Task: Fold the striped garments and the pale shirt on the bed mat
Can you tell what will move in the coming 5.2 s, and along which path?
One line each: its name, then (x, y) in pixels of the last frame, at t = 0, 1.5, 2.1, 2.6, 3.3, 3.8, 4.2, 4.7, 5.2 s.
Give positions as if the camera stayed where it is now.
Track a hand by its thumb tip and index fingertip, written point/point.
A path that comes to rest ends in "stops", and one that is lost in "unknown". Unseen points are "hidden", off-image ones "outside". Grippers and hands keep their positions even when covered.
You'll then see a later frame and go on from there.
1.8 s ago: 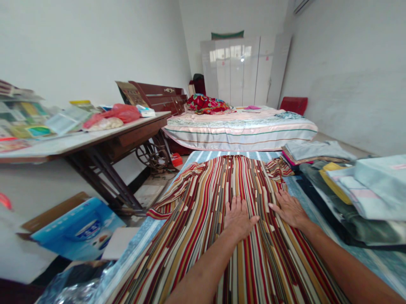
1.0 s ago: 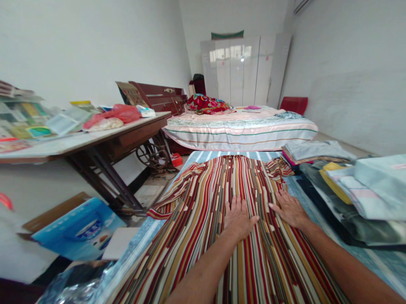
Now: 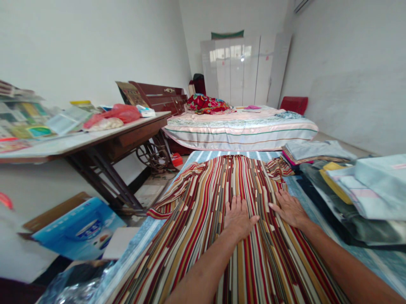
red, tan and white striped shirt: (230, 226) (230, 226) (230, 226) (230, 226) (225, 215) (222, 208) (222, 202) stops
left hand: (259, 214)/(245, 199) (260, 239)/(241, 214) (238, 229)/(242, 220) (201, 182)/(202, 180) (205, 170)/(204, 171) (208, 167)/(208, 167) (214, 167)/(214, 165) (217, 167)/(216, 165) (214, 176)/(213, 173)
right hand: (271, 204)/(277, 194) (221, 181)/(228, 175) (215, 181)/(226, 176) stops

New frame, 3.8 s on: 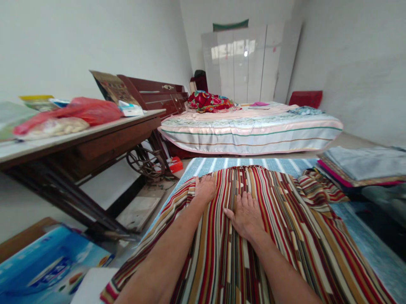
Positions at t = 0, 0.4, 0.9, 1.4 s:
left hand: (213, 183)/(214, 182) (222, 183)/(222, 179) (227, 183)/(225, 179) (224, 199)/(221, 193)

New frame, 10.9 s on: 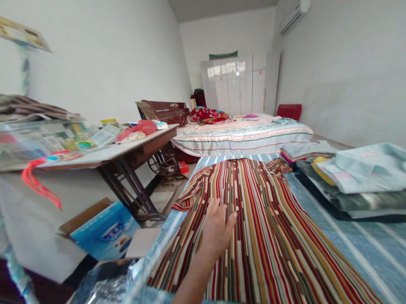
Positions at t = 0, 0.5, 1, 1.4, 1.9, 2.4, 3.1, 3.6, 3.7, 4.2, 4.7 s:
left hand: (232, 214)/(228, 210) (257, 210)/(243, 196) (259, 216)/(245, 199) (253, 192)/(244, 187) (254, 172)/(242, 168) (256, 170)/(245, 165) (259, 166)/(251, 161) (262, 164)/(255, 162) stops

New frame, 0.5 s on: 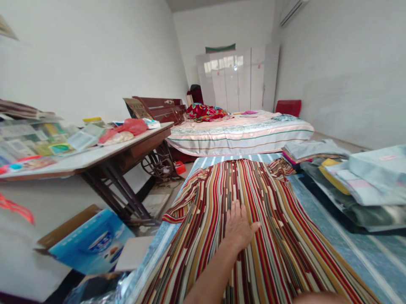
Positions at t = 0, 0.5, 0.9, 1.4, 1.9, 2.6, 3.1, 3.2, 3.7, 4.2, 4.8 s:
left hand: (259, 222)/(243, 204) (261, 228)/(246, 208) (254, 199)/(244, 193) (254, 175)/(241, 170) (257, 172)/(244, 167) (260, 168)/(251, 163) (263, 166)/(255, 163) (263, 166)/(255, 163) (263, 167)/(255, 164) (262, 168)/(255, 163) (265, 166)/(260, 163)

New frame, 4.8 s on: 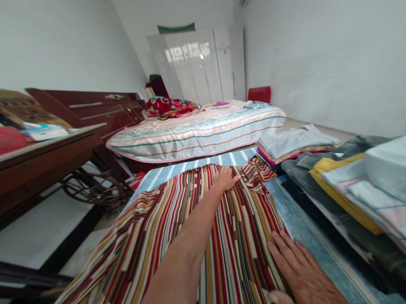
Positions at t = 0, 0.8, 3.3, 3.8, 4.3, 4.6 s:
red, tan and white striped shirt: (199, 241) (198, 243) outside (197, 294) outside outside
left hand: (240, 176)/(233, 172) (262, 171)/(251, 165) unknown
right hand: (275, 290)/(269, 247) (269, 288)/(264, 246) outside outside outside outside

